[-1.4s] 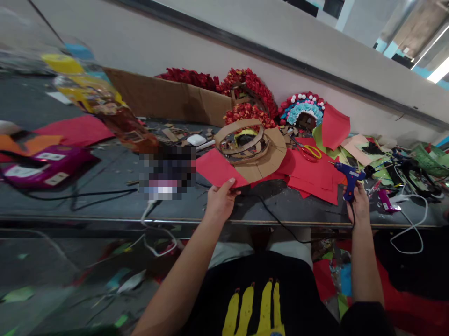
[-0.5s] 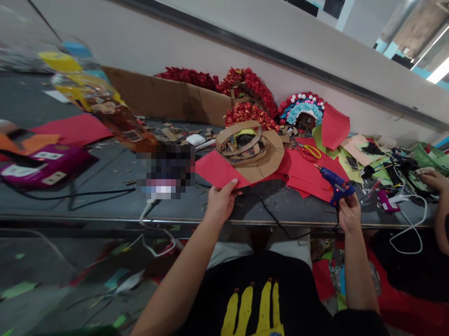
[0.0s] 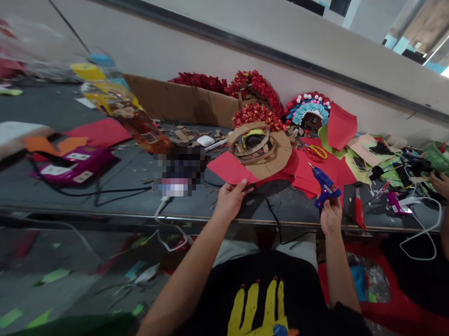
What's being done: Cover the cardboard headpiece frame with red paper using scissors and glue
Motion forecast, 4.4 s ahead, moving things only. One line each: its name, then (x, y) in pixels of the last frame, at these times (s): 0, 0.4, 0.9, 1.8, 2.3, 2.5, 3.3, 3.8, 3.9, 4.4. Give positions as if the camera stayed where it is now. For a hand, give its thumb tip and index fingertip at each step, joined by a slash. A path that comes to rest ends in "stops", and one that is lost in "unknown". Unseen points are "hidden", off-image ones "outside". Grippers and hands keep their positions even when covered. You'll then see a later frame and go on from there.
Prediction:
cardboard headpiece frame with red paper: (254, 155) (255, 163) stops
blue glue gun: (325, 183) (311, 189) (302, 192) (298, 197) (298, 198) (298, 198) (303, 194) (303, 194) (302, 194) (296, 194)
left hand: (248, 180)/(244, 184) (254, 190)/(253, 200) (281, 192)/(285, 188) (283, 192)/(286, 190) (281, 193)/(284, 193) (281, 193)/(284, 193) (277, 192)/(280, 193) (277, 184)/(278, 185) (279, 175)/(280, 177) (289, 133)/(287, 130)
right hand: (327, 200)/(330, 192) (315, 205)/(320, 197) (310, 210)/(312, 202) (307, 213)/(308, 204) (307, 214)/(309, 205) (306, 214)/(309, 205) (309, 212)/(313, 204) (309, 210)/(312, 202) (308, 210)/(311, 202) (306, 208)/(307, 197)

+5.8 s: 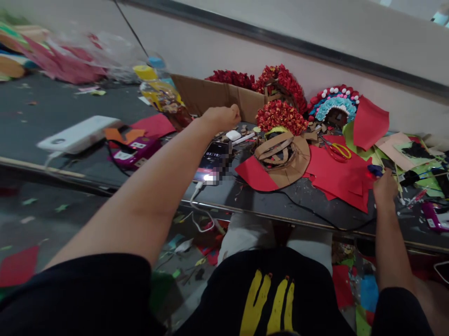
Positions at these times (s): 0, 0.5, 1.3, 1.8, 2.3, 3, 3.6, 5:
cardboard headpiece frame with red paper: (278, 161) (278, 161) (278, 161) (278, 161) (278, 161) (278, 161) (278, 161) (290, 150)
blue glue gun: (375, 171) (382, 168) (380, 174) (379, 178) stops
left hand: (246, 117)/(234, 117) (242, 107)/(225, 110) (238, 111)/(229, 110) (235, 112)/(231, 110) (242, 108)/(243, 104) (247, 152)/(249, 148) (251, 173)/(246, 165) (270, 179)/(267, 175)
right hand: (379, 178)/(385, 170) (383, 175)/(389, 167) (377, 182)/(386, 175) (377, 185)/(389, 180) (376, 188)/(388, 182) (376, 190)/(388, 183) (376, 193)/(391, 185) (314, 188)/(310, 185)

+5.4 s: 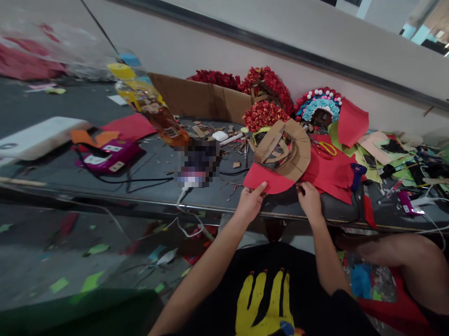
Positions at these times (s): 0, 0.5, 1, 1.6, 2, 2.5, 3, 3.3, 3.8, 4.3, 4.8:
cardboard headpiece frame with red paper: (281, 157) (278, 159) (276, 164) (276, 165) (277, 165) (277, 165) (276, 165) (277, 167) (279, 167) stops
right hand: (300, 187)/(295, 187) (300, 189)/(295, 188) (299, 189)/(295, 188) (298, 196)/(292, 194) (304, 201)/(299, 199) (303, 212)/(300, 210) (303, 221)/(300, 220) (300, 221)/(297, 219) (300, 219)/(295, 218) (300, 220)/(294, 219) (309, 183)/(304, 183)

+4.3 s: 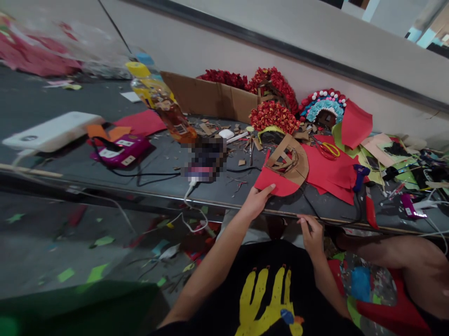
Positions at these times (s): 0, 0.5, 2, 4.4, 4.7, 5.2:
scissors with yellow and red handles: (326, 148) (326, 148) (326, 148) (331, 140) (332, 132) (347, 118)
right hand: (303, 219)/(296, 218) (312, 183)/(307, 182) (323, 156)/(323, 153) (328, 146)/(332, 141) (330, 135)/(328, 136) (349, 121)/(338, 126)

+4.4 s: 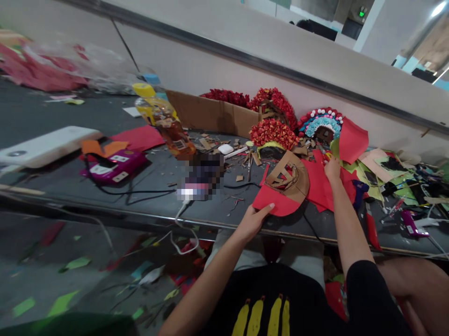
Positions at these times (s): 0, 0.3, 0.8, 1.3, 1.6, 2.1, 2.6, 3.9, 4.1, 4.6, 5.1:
scissors with yellow and red handles: (330, 157) (331, 150) (345, 145) (351, 169) (347, 201) (327, 208) hidden (332, 178) (330, 177) stops
right hand: (326, 161)/(330, 156) (328, 151)/(326, 152) (347, 140)/(337, 144) (374, 166)/(338, 167) (372, 205)/(329, 204) (319, 216)/(319, 211) unknown

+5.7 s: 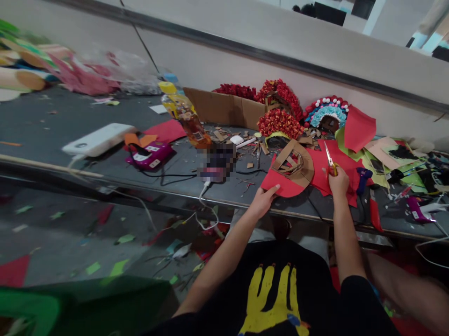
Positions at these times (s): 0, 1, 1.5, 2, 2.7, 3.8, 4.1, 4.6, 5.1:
cardboard headpiece frame with red paper: (290, 169) (291, 173) (291, 173) (291, 173) (291, 173) (299, 156) (298, 158) (298, 159) (292, 155)
left hand: (281, 184)/(278, 180) (226, 167)/(216, 149) (225, 167)/(216, 152) (228, 169)/(212, 154) (267, 179)/(263, 178) (274, 181)/(273, 179) (273, 181)/(271, 180) (272, 180)/(273, 186) (278, 184)/(276, 180)
right hand: (324, 168)/(331, 167) (320, 173)/(326, 168) (320, 173)/(326, 168) (320, 173)/(326, 169) (327, 173)/(332, 168) (325, 166)/(317, 168) (302, 187)/(302, 182) (299, 188)/(300, 182) (290, 188)/(292, 183)

